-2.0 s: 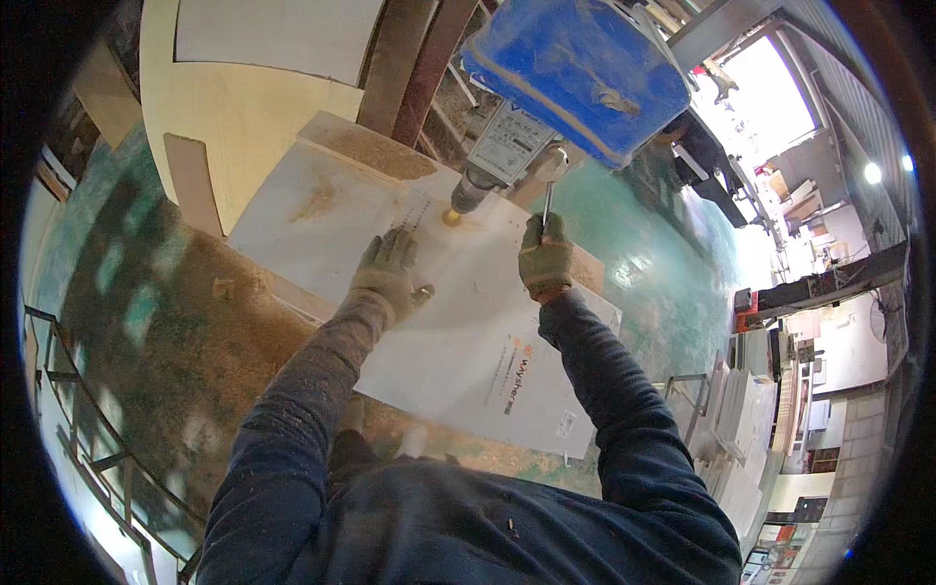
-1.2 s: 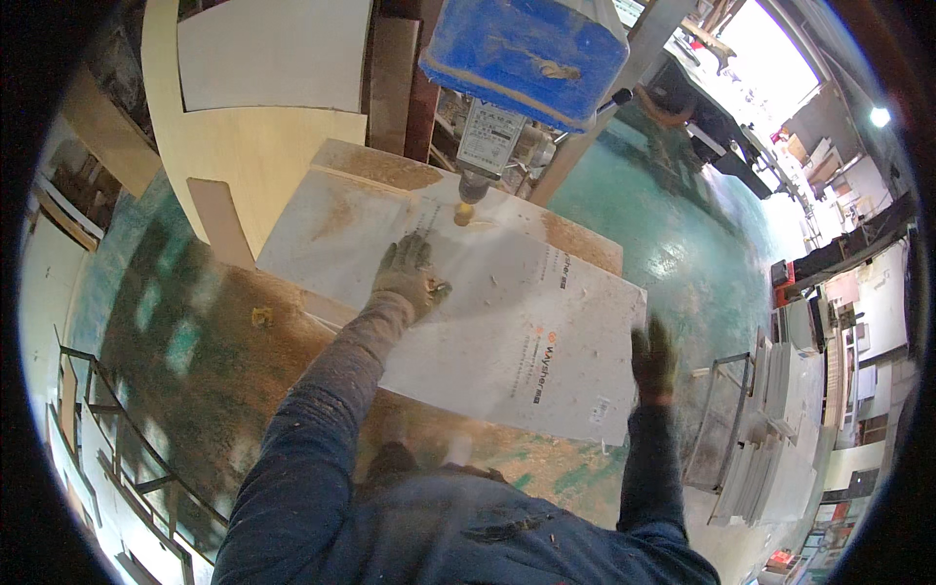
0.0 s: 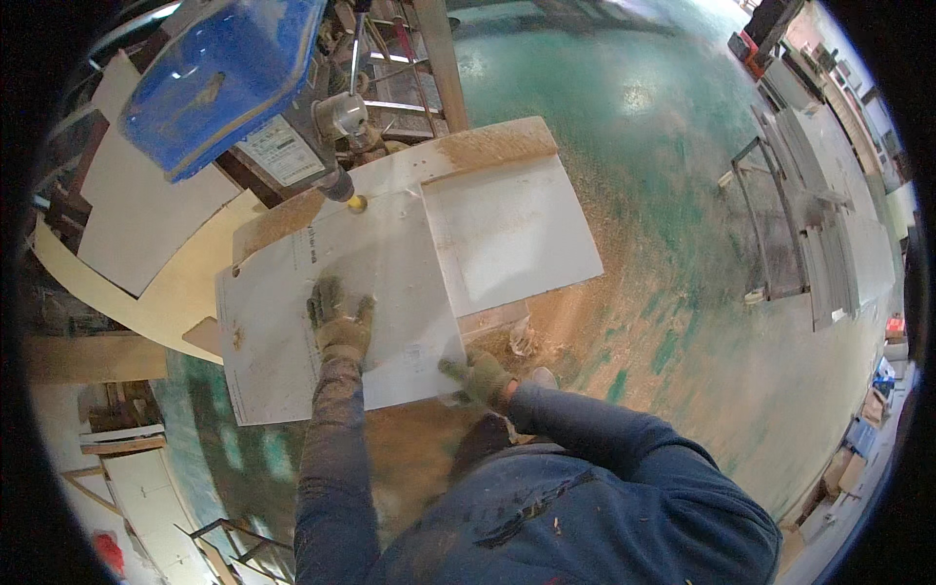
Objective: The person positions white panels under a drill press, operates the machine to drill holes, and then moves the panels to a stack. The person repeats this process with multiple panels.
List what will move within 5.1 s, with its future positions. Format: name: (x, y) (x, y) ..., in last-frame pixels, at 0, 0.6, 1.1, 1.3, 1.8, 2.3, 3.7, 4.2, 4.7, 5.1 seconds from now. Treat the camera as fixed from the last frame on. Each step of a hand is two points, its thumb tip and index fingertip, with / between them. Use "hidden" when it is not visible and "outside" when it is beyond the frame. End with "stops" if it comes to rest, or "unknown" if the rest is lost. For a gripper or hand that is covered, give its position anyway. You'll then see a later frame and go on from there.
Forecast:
white panel with printed film: (336, 310) (326, 308) (328, 307) (329, 305) (330, 305) (325, 312) (316, 326) (317, 330) (302, 336) (316, 326)
drill press feed lever: (355, 51) (355, 51) (355, 51) (355, 51) (355, 51) (392, 13) (400, 123) hidden hidden hidden
left hand: (368, 302)/(333, 276) (345, 304)/(312, 280) (352, 303)/(319, 277) (353, 301)/(320, 276) (359, 305)/(324, 280) (376, 287)/(340, 265) (374, 295)/(332, 270) (369, 293)/(333, 274) (317, 365)/(290, 356) (338, 381)/(346, 357)
right hand: (441, 366)/(442, 368) (413, 367)/(412, 375) (425, 369)/(424, 372) (427, 368)/(426, 371) (437, 378)/(442, 375) outside (413, 151)/(420, 146) (402, 126)/(405, 95) (420, 318)/(403, 278) (415, 319)/(407, 273)

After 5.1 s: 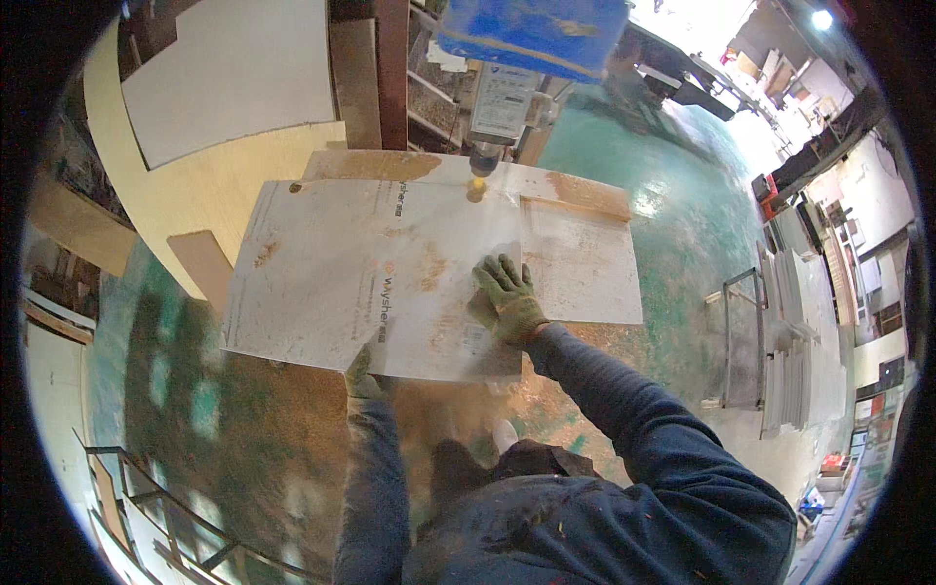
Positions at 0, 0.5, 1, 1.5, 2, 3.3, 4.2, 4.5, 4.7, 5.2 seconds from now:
white panel with printed film: (377, 278) (376, 481) (410, 577) outside outside outside stops
left hand: (362, 345)/(372, 326) (334, 531)/(296, 487) outside outside outside outside outside unknown
right hand: (472, 312)/(480, 269) (493, 457)/(464, 424) (445, 514)/(428, 505) (457, 568)/(459, 561) outside outside unknown

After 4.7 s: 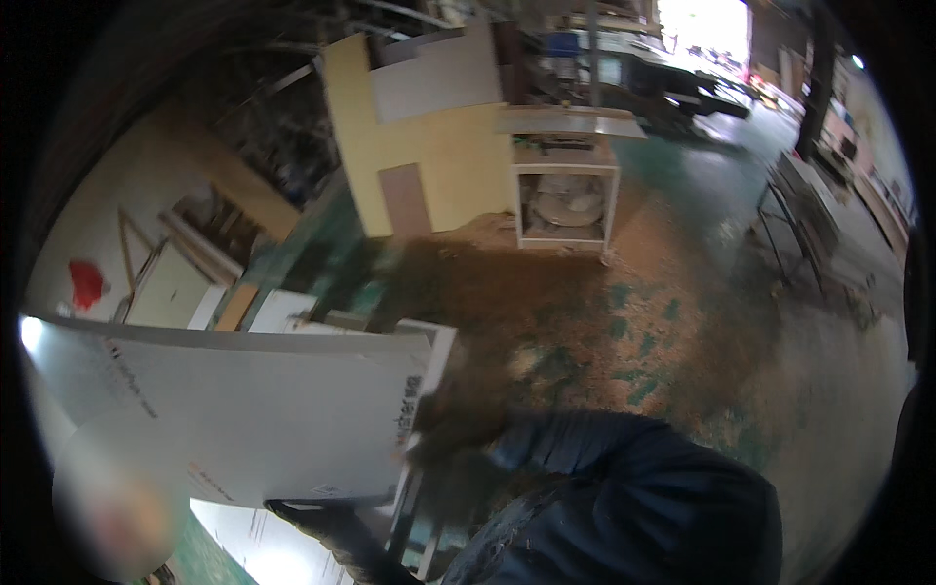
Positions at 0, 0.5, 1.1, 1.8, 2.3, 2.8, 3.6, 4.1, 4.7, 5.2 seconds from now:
white panel with printed film: (234, 417) (465, 247) (576, 173) (577, 141) (560, 168) (543, 209) (588, 152) (602, 149) (602, 115) (597, 118)
left hand: (289, 494)/(276, 478) (394, 386)/(393, 380) (528, 226)/(536, 229) (545, 174)/(549, 180) (539, 179)/(542, 186) (530, 228)/(530, 236) (596, 185)/(594, 190) (610, 201)/(610, 204) (572, 151)/(565, 152) (561, 157)/(549, 162)
right hand: (409, 457)/(379, 428) (603, 297)/(597, 284) (643, 232)/(644, 235) (621, 165)/(621, 168) (618, 154)/(621, 153) (617, 140)/(623, 138) (679, 176)/(677, 190) (674, 180)/(679, 186) (679, 162)/(685, 169) (678, 161)/(682, 169)

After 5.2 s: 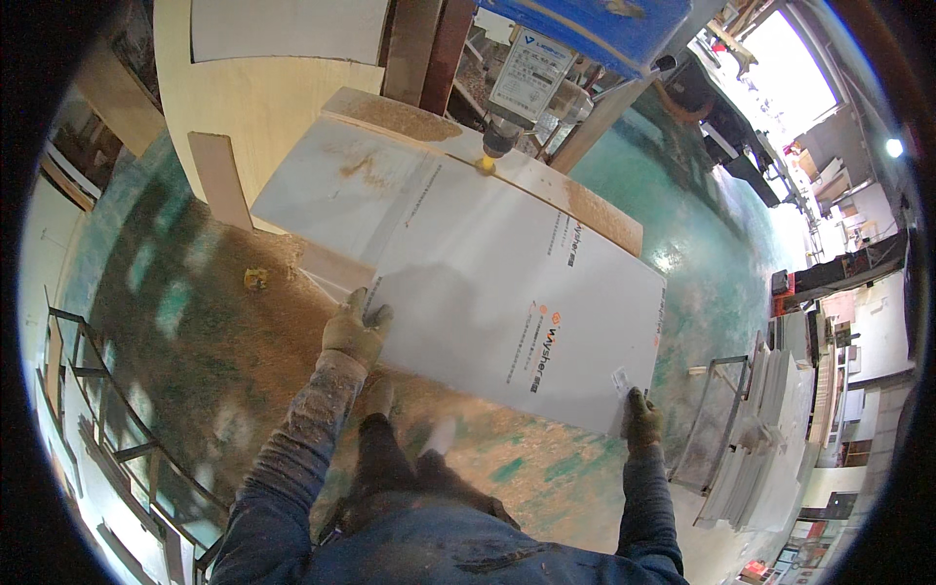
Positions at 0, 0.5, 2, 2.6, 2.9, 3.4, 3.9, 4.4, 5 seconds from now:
white panel with printed film: (519, 290) (507, 287) (516, 284) (515, 283) (518, 288) (525, 305) (537, 307) (525, 301) (388, 230)
drill press feed lever: (632, 80) (632, 80) (605, 137) (592, 141) (585, 162) (573, 174) (615, 78) stops
left hand: (384, 311)/(365, 296) (387, 314)/(361, 291) (471, 261)/(453, 207) (466, 261)/(449, 206) (466, 262)/(447, 207) (464, 263)/(453, 211) (444, 250)/(431, 201) (435, 245)/(424, 196) (432, 259)/(418, 209)
right hand: (634, 391)/(629, 405) (634, 390)/(629, 402) (638, 156)/(638, 157) (579, 162)/(584, 177) (568, 180)/(573, 183) (564, 183)/(567, 178) (646, 350)/(665, 340) (605, 400)/(595, 404) (445, 340)/(445, 348)

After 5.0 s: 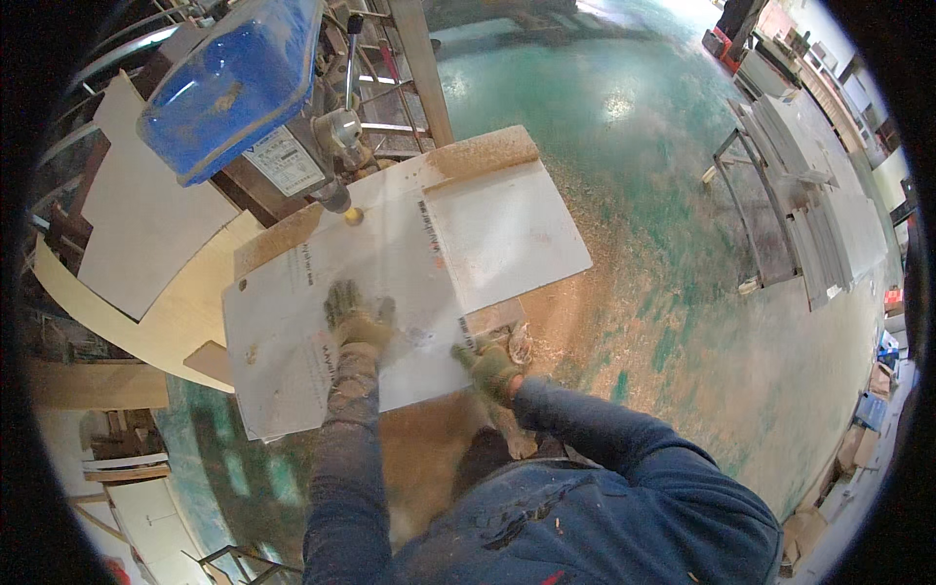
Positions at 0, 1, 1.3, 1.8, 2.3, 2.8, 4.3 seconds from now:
left hand: (389, 306)/(350, 281) (359, 312)/(325, 290) stops
right hand: (453, 350)/(461, 354) (421, 369)/(427, 371) (427, 365)/(430, 369) (429, 366)/(433, 367) (426, 365)/(432, 366) (429, 366)/(434, 366) (369, 31)/(369, 26)

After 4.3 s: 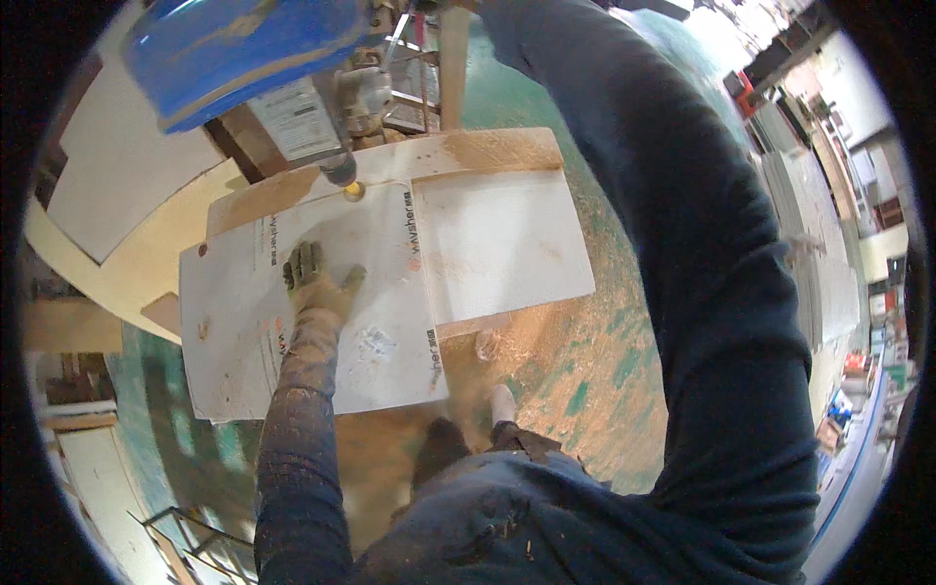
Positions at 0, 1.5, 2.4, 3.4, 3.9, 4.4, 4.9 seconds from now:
white panel with printed film: hidden (297, 321) (301, 316) (307, 307) (296, 408) (378, 562) (440, 583)
drill press feed lever: (395, 37) (427, 115) (417, 127) (410, 61) (406, 21) hidden hidden
right hand: outside (437, 149)/(439, 156) (415, 158)/(423, 150) (391, 302)/(393, 255) (382, 400)/(382, 354) (439, 463)/(408, 457) (481, 502)/(465, 488)

